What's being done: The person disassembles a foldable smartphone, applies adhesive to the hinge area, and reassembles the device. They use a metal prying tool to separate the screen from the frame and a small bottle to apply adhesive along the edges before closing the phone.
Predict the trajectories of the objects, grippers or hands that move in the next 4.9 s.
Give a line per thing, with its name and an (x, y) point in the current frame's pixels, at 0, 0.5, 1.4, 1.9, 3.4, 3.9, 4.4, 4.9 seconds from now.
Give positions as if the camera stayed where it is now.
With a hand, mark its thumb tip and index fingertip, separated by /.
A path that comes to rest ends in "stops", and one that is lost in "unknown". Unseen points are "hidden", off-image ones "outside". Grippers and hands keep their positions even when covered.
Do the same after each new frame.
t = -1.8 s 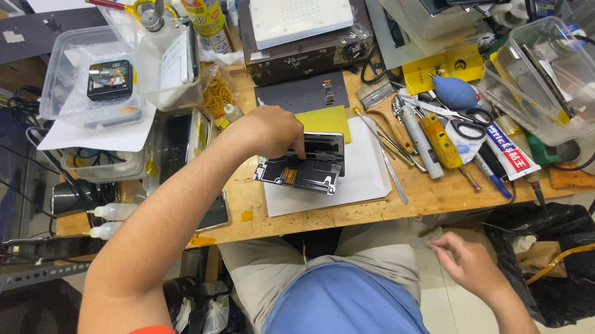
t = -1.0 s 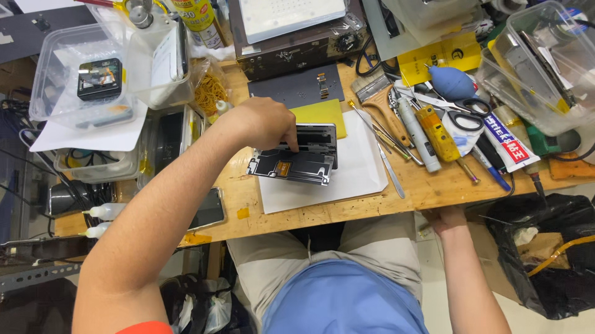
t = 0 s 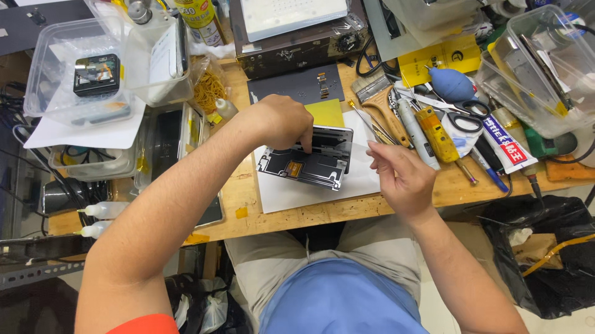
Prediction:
foldable smartphone: (308, 159) (309, 158) (312, 152) (298, 140) (295, 172) (307, 183) (307, 166) (308, 165)
left hand: (291, 134)/(307, 149) (293, 136)/(308, 148) (294, 131)/(312, 143) (275, 145)/(295, 138) (312, 197)/(305, 185) (245, 205)/(240, 187) (310, 143)/(311, 129) (313, 146)/(316, 125)
right hand: (376, 150)/(369, 145) (360, 152)/(360, 145) (366, 146)/(361, 136) (343, 158)/(330, 145) (336, 184)/(331, 179) (353, 163)/(344, 168) (370, 136)/(380, 127) (380, 137)/(386, 131)

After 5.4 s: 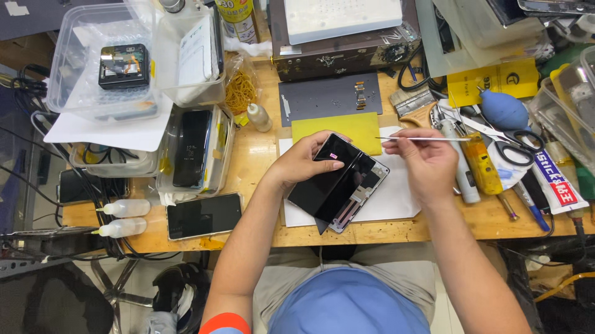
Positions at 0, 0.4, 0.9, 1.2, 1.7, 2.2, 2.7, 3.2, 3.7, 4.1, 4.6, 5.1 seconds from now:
thin metal prying tool with yellow tape: (426, 139) (410, 152) (407, 155) (409, 147) (404, 133) (400, 146) (401, 146) (400, 146) (398, 133) (395, 127) (398, 134) (397, 153)
right hand: (399, 137)/(402, 134) (380, 148)/(380, 147) (375, 150)/(375, 148) (377, 146)/(374, 145) (375, 139)/(373, 138) (370, 145)/(366, 146) (374, 143)/(371, 145) (373, 142)/(370, 145) (373, 140)/(370, 141) (374, 135)/(372, 134) (369, 143)/(368, 144) (369, 153)/(367, 155)

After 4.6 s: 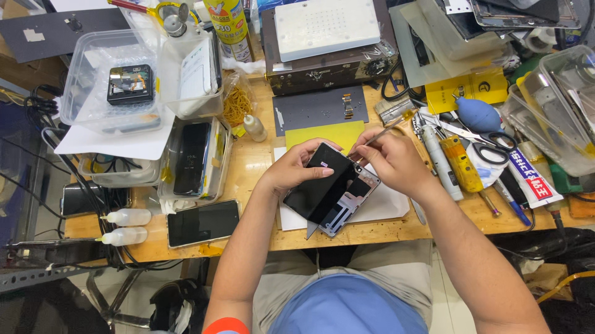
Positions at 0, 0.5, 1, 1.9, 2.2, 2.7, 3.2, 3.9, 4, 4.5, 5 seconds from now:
foldable smartphone: (332, 188) (331, 189) (330, 189) (333, 189) (333, 189) (340, 178) stops
thin metal prying tool with yellow tape: (381, 134) (379, 149) (373, 153) (376, 126) (376, 124) (365, 100) stops
small translucent adhesive bottle: (254, 128) (254, 128) (254, 128) (254, 128) (254, 128) (254, 128) (254, 128) (287, 134) (296, 137) (305, 132) (308, 132)
left hand: (334, 173)/(338, 147) (333, 174)/(338, 148) (333, 174)/(338, 147) (333, 175)/(339, 148) (333, 174)/(338, 148) (335, 164)/(336, 133) (256, 134)/(227, 114) (302, 145)/(288, 116) (305, 149)/(299, 124) (306, 139)/(315, 123) (309, 138)/(320, 125)
right hand: (357, 145)/(357, 146) (357, 153)/(355, 155) (356, 156)/(354, 157) (357, 143)/(355, 143) (359, 140)/(356, 140) (349, 122)/(347, 124) (350, 117)/(347, 119) stops

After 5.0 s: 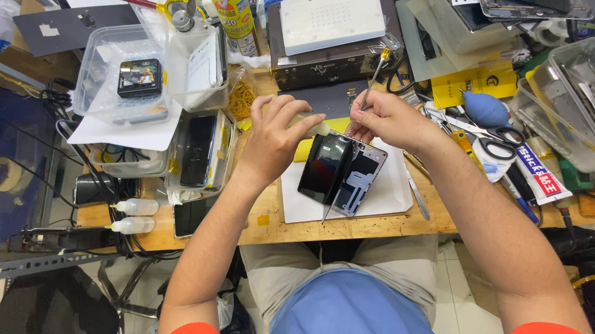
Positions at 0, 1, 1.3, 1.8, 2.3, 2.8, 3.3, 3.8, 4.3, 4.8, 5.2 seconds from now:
small translucent adhesive bottle: (311, 126) (307, 125) (295, 124) (311, 125) (313, 125) (268, 132) (268, 118) (267, 131) (257, 146) stops
left hand: (311, 132)/(322, 119) (308, 130)/(316, 115) (299, 132)/(301, 109) (310, 128)/(319, 116) (311, 128)/(321, 116) (260, 128)/(256, 121) (278, 126)/(263, 110) (272, 142)/(254, 117) (265, 158)/(230, 132) (327, 160)/(317, 132) (326, 162)/(317, 135)

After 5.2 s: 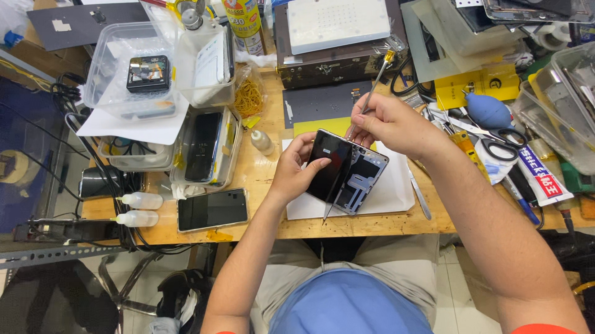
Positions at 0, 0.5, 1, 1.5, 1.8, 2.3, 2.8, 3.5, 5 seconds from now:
left hand: (329, 160)/(321, 133) (328, 161)/(320, 134) (327, 161)/(319, 134) (335, 155)/(337, 136) (335, 154)/(336, 139) stops

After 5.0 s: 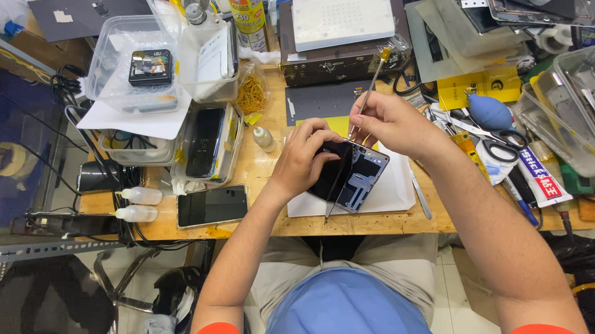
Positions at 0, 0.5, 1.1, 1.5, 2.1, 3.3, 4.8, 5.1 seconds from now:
left hand: (338, 153)/(338, 139) (337, 153)/(339, 139) (338, 153)/(339, 138) (338, 152)/(339, 139) (337, 153)/(336, 137) (334, 157)/(335, 143) (334, 158)/(330, 146) (334, 157)/(328, 146)

